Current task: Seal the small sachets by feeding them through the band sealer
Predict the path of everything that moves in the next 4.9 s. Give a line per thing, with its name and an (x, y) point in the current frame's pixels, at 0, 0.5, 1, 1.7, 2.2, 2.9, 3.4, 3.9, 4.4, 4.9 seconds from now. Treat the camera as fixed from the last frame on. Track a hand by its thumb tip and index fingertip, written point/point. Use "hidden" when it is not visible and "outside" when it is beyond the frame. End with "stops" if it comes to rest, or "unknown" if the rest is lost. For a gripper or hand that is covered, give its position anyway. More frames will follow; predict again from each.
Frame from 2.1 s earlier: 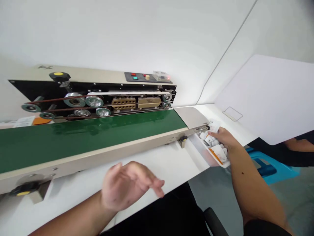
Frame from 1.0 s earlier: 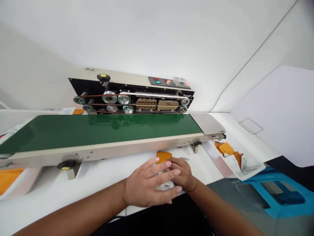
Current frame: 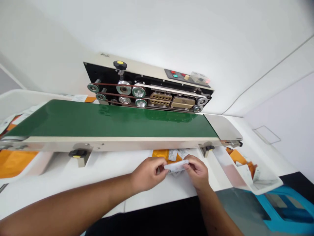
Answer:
white printed sachet: (176, 167) (176, 173) (217, 113) (189, 110) (189, 110) (189, 110) (189, 110) (189, 110) (189, 110) hidden
orange sachet: (160, 154) (160, 154) (160, 154) (160, 154) (159, 154) (172, 164) (168, 168) (170, 165) (171, 163) (171, 169)
left hand: (166, 170)/(164, 173) (165, 173)/(172, 162) (165, 177)/(173, 165) (167, 180)/(173, 168) (166, 170)/(171, 171) (166, 166)/(170, 165) (164, 163)/(161, 166) (165, 165)/(168, 163) (166, 164)/(166, 162) (167, 170)/(172, 159)
right hand: (184, 165)/(184, 167) (181, 175)/(179, 176) (220, 118)/(223, 117) unknown

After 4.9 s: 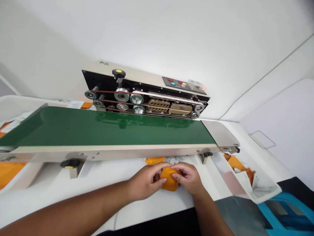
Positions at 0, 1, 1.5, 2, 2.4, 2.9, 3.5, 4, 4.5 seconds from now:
orange sachet: (169, 178) (168, 172) (171, 169) (213, 117) (193, 119) (0, 118) stops
white printed sachet: hidden hidden hidden hidden hidden hidden (166, 167) (165, 173) (207, 129)
left hand: (165, 180)/(171, 168) (162, 170)/(164, 163) (167, 175)/(163, 173) (165, 181)/(167, 173) (165, 182)/(167, 175) (165, 185)/(168, 176) (163, 176)/(168, 176) (164, 175)/(159, 178) (163, 180)/(162, 176)
right hand: (173, 174)/(171, 169) (177, 167)/(176, 165) (175, 170)/(173, 170) (222, 118)/(223, 115) (203, 119)/(205, 117) (207, 131)/(209, 126) (174, 176)/(168, 166) (171, 173)/(168, 173) (211, 134)/(210, 131)

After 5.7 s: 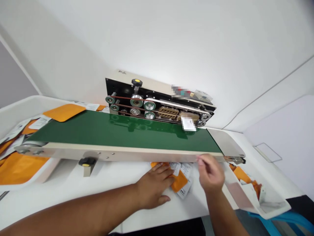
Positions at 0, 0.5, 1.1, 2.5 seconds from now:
orange sachet: (158, 165) (163, 166) (170, 167) (174, 176)
left hand: (171, 201)/(176, 181) (168, 186)/(171, 170) (168, 176)/(172, 176) (168, 172)/(169, 171)
right hand: (200, 161)/(197, 156) (180, 171)/(175, 170) (177, 173)/(173, 168) (179, 173)/(176, 167)

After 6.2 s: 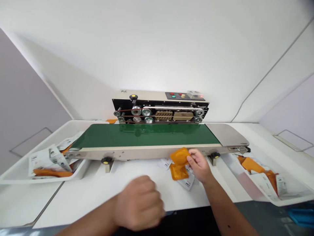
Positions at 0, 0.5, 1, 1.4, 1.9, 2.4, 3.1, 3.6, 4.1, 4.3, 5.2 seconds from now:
orange sachet: (180, 156) (208, 120) (180, 117) (180, 117) (180, 117) (180, 117) (180, 117) (180, 117) hidden hidden hidden
white printed sachet: (165, 163) (165, 163) (165, 163) (168, 163) (170, 163) (172, 163) (181, 168) (225, 117) (202, 120) (197, 120) (169, 121)
orange sachet: (179, 172) (179, 172) (179, 172) (179, 172) (179, 172) (179, 172) (179, 172) (179, 172) (179, 172) (178, 169) (181, 165)
right hand: (189, 155)/(189, 155) (215, 123)/(217, 120) (219, 127)/(221, 124) (194, 159)/(190, 155) (192, 160)/(187, 158) (188, 161)/(183, 158) (185, 163)/(184, 164) (228, 121)/(231, 118) (204, 121)/(206, 120) (204, 121)/(206, 119) (179, 168)/(176, 163)

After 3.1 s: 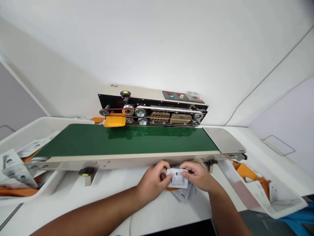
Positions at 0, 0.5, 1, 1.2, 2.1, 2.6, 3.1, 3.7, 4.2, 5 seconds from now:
white printed sachet: (177, 178) (225, 122) (200, 124) (195, 124) (165, 123) (165, 123) (165, 123) (165, 123) (165, 123) hidden
orange sachet: (172, 189) (172, 189) (172, 189) (174, 181) (178, 176) (177, 176) (184, 187) (213, 123) (195, 124) (170, 123)
left hand: (171, 176)/(169, 173) (173, 190)/(177, 179) (173, 194)/(180, 186) (173, 192)/(178, 188) (170, 177)/(173, 176) (170, 175)/(170, 174) (171, 184)/(172, 182) (172, 190)/(176, 185) (173, 190)/(176, 186) (167, 184)/(171, 182)
right hand: (181, 173)/(180, 173) (228, 126)/(230, 123) (202, 126)/(204, 124) (203, 125)/(204, 123) (175, 179)/(172, 173) (178, 174)/(176, 169) (187, 179)/(188, 183) (218, 126)/(220, 125) (200, 125)/(201, 123) (180, 172)/(175, 170)

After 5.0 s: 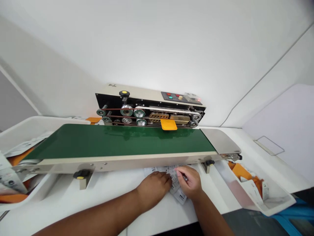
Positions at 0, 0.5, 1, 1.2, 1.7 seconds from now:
white printed sachet: (171, 173) (177, 172) (175, 179) (175, 179) (213, 132)
left hand: (165, 186)/(170, 184) (167, 175)/(170, 176) (169, 179)/(170, 173) (168, 179)/(168, 174) (169, 182)/(169, 171)
right hand: (179, 173)/(173, 172) (182, 175)/(178, 167) (179, 174)/(175, 172) (180, 172)/(176, 172) (218, 136)/(217, 135)

